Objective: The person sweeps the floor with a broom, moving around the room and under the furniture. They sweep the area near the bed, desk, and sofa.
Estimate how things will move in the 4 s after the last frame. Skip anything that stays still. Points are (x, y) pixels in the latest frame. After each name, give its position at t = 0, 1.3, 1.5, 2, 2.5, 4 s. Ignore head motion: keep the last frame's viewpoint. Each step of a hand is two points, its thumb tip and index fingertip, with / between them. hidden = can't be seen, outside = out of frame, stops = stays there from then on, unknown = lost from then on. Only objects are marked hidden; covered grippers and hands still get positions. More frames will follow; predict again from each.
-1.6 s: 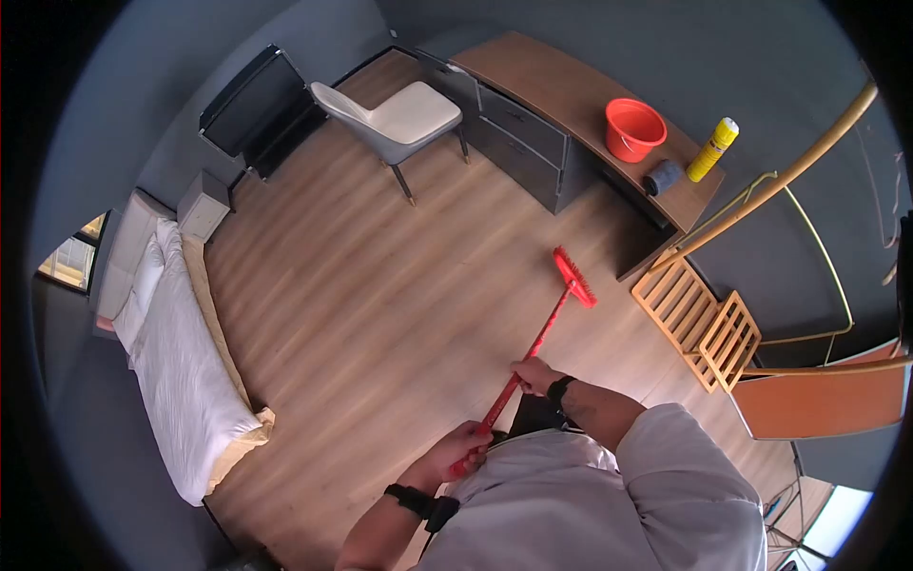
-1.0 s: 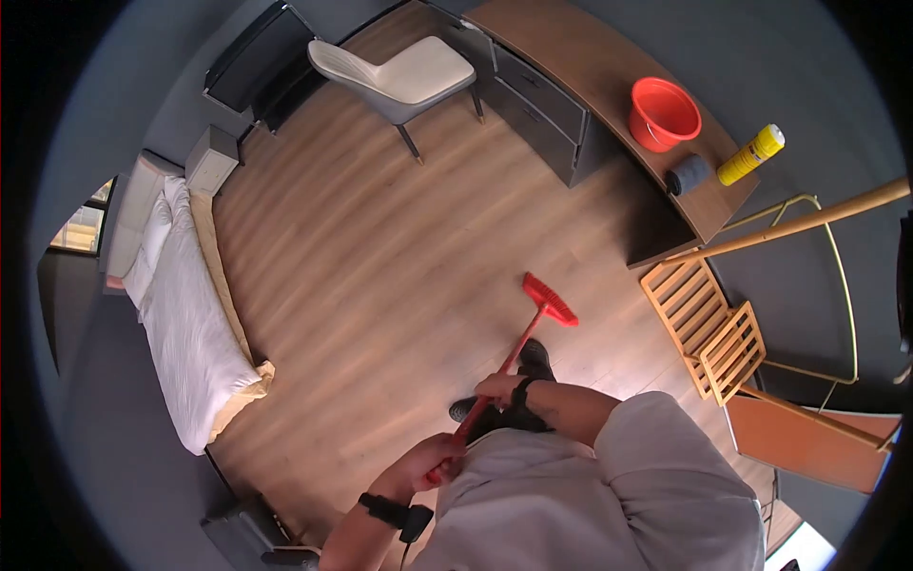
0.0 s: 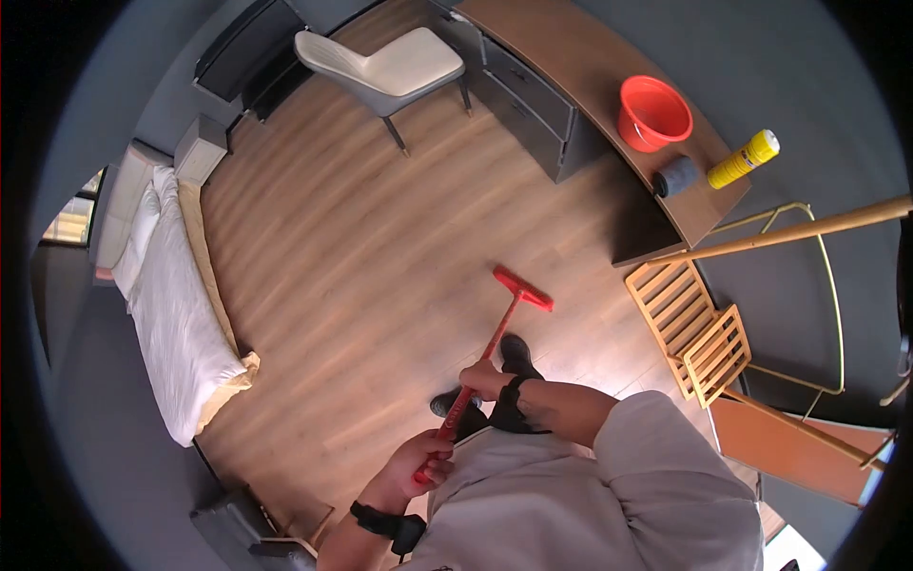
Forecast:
red broom: (495, 337) (378, 441) (369, 474) (344, 469) (371, 505) (463, 534)
left hand: (450, 445)/(447, 442) (384, 507)/(381, 511) (369, 539)/(365, 543) (358, 530)/(358, 534) (381, 561)/(379, 566) outside
right hand: (475, 389)/(475, 386) (404, 449)/(404, 448) (393, 479)/(395, 478) (366, 475)/(370, 476) (396, 510)/(395, 510) (450, 532)/(454, 534)

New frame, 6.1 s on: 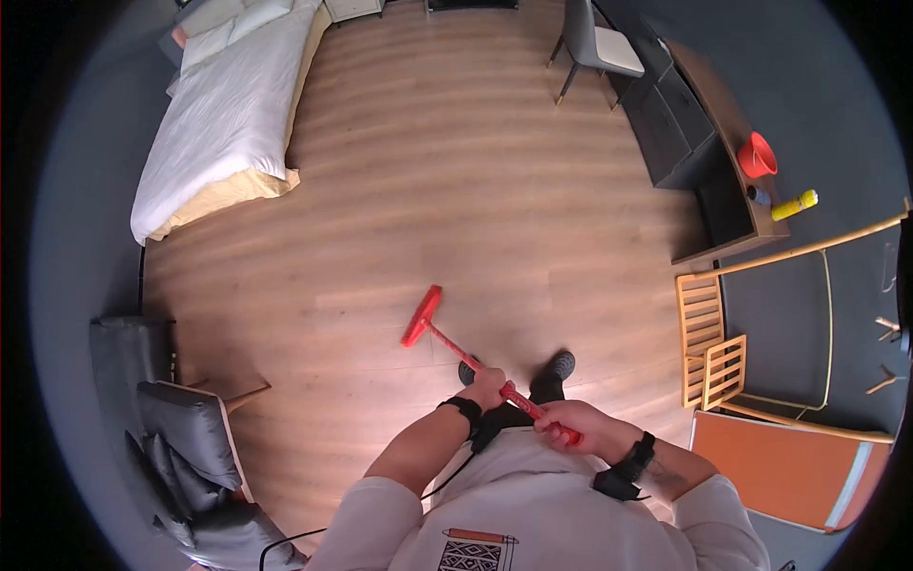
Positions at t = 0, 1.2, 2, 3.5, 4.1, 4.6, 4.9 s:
red broom: (469, 361) (652, 345) (711, 339) (733, 296) (769, 327) (771, 338) (789, 309)
left hand: (502, 374)/(507, 374) (649, 385)/(645, 382) (692, 377)/(690, 377) (721, 338)/(720, 341) (754, 362)/(752, 365) (760, 370)/(757, 372) (775, 338)/(772, 339)
right hand: (539, 423)/(541, 419) (712, 413)/(710, 406) (754, 403)/(750, 395) (774, 349)/(767, 342) (806, 368)/(801, 363) (807, 378)/(803, 374) (824, 337)/(821, 338)

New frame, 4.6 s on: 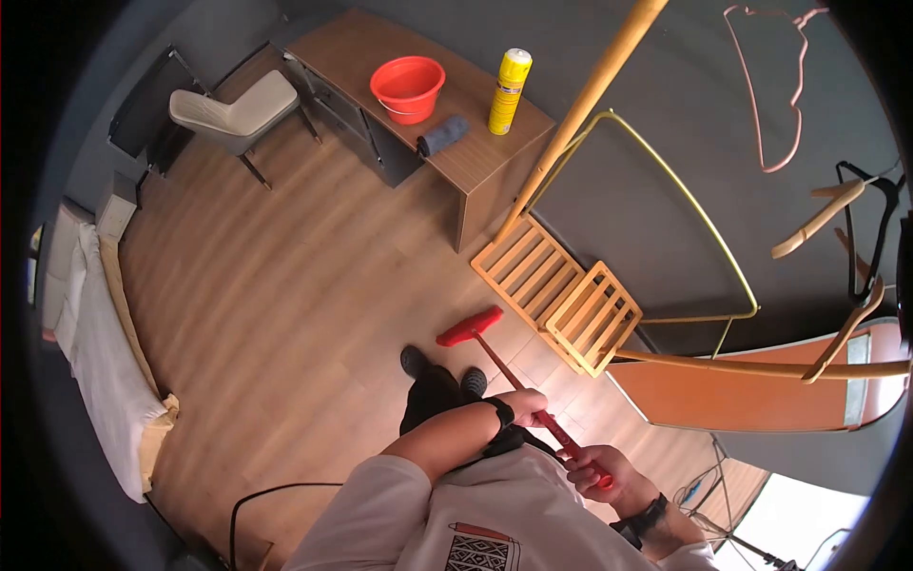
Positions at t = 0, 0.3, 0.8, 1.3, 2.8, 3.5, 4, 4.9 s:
red broom: (514, 381) (496, 348) (453, 299) (434, 281) (458, 240) (439, 273) (448, 282) (423, 389)
left hand: (545, 407)/(547, 405) (528, 372)/(530, 369) (467, 320)/(467, 320) (439, 294)/(438, 298) (397, 334)/(396, 342) (408, 343)/(409, 351) (398, 360)/(395, 364) (397, 495)/(393, 486)
right hand: (580, 462)/(568, 455) (556, 422)/(545, 427) (457, 291)/(455, 302) (432, 289)/(435, 293) (447, 287)/(447, 279) (456, 332)/(456, 326) (443, 318)/(441, 318) (430, 418)/(432, 407)

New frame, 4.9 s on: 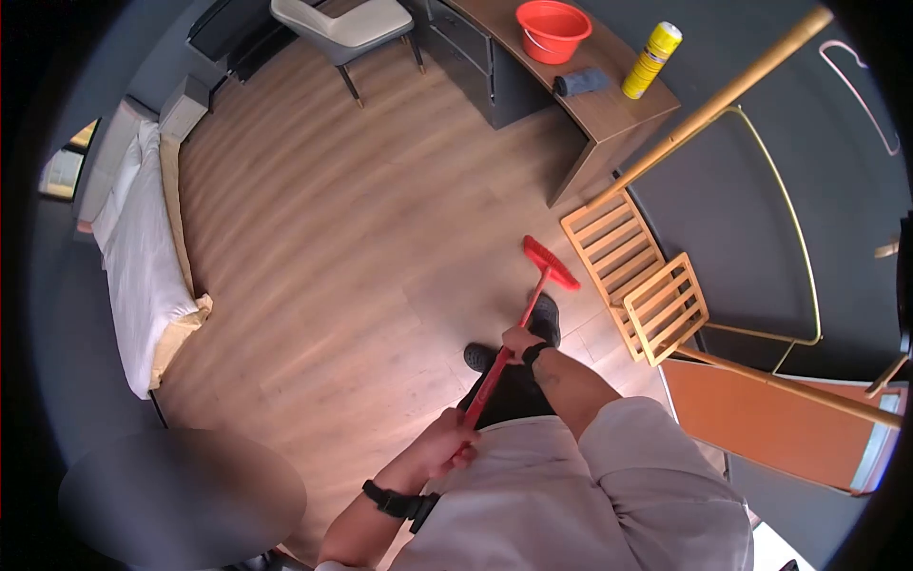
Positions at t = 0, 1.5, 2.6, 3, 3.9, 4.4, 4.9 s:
red broom: (521, 324) (580, 379) (418, 476) (394, 465) (406, 490) (386, 463) (397, 522)
left hand: (480, 435)/(474, 424) (557, 508)/(557, 503) outside outside/(392, 568) outside (416, 558)/(412, 557) outside
right hand: (506, 361)/(511, 350) (538, 394)/(539, 397) (426, 455)/(429, 456) (408, 445)/(409, 448) (420, 475)/(421, 474) (392, 467)/(398, 465) (400, 519)/(404, 522)

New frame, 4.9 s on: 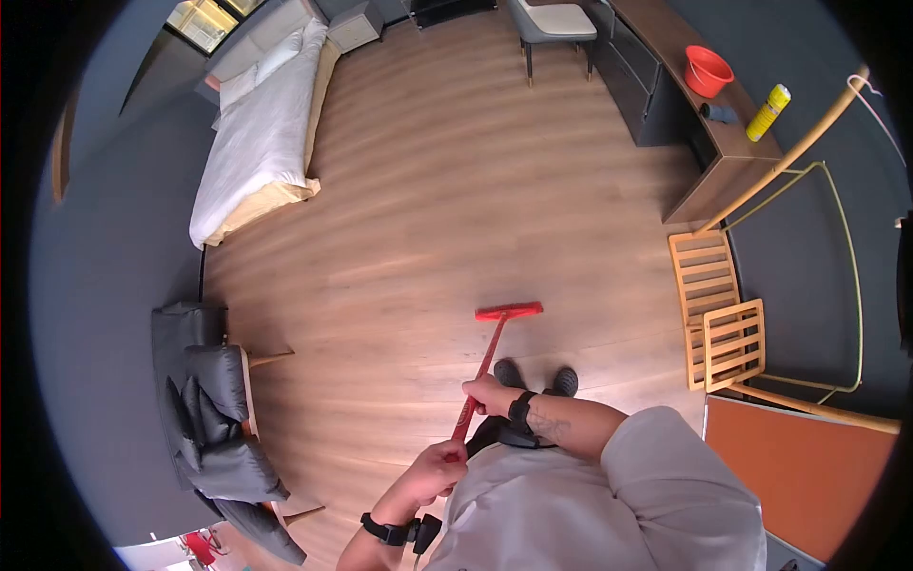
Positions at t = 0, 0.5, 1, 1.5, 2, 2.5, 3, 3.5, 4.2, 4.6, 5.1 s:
red broom: (485, 364) (441, 345) (367, 391) (357, 334) (360, 349) (332, 393) (372, 353) (404, 396) (366, 399) (329, 346) (312, 370)
left hand: (468, 471)/(464, 469) (430, 436)/(425, 436) (340, 462)/(340, 458) (359, 422)/(357, 418) (358, 416)/(359, 417) (319, 432)/(325, 436) (402, 362)/(403, 366) (438, 416)/(437, 415) (408, 405)/(406, 402) (362, 365)/(357, 366) (350, 392)/(346, 390)
right hand: (466, 388)/(470, 393) (432, 374)/(433, 376) (383, 403)/(385, 405) (371, 361)/(373, 367) (369, 382)/(369, 392) (345, 419)/(344, 424) (375, 404)/(379, 408) (404, 450)/(407, 454) (376, 483)/(378, 485) (321, 405)/(325, 409) (279, 416)/(282, 419)

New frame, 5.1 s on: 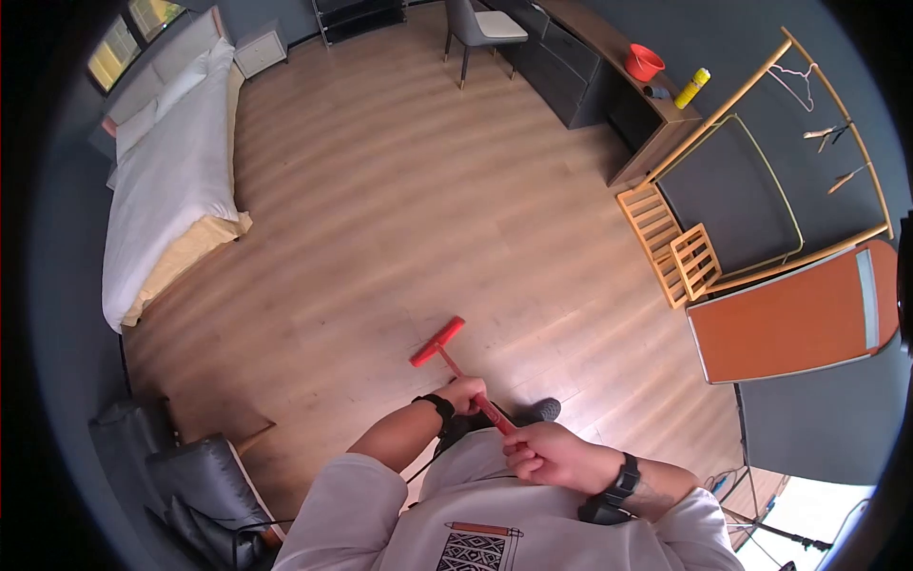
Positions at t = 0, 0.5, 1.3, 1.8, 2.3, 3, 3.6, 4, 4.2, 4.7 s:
red broom: (461, 377) (415, 348) (490, 421) (463, 442) (372, 404) (349, 465) (307, 401) (332, 473) (343, 504) (299, 477)
left hand: (486, 395)/(480, 394) (439, 359)/(438, 362) (505, 435)/(502, 437) (479, 441)/(474, 444) (398, 409)/(393, 415) (386, 464)/(379, 466) (339, 415)/(340, 413) (375, 483)/(372, 486) (378, 505)/(374, 506) (331, 476)/(329, 475)
right hand: (505, 441)/(515, 439) (483, 421)/(496, 421) (535, 496)/(540, 492) (528, 525)/(531, 522) (398, 491)/(404, 489) (335, 531)/(342, 541) (325, 477)/(329, 479) (346, 551)/(353, 554) outside (321, 552)/(325, 555)

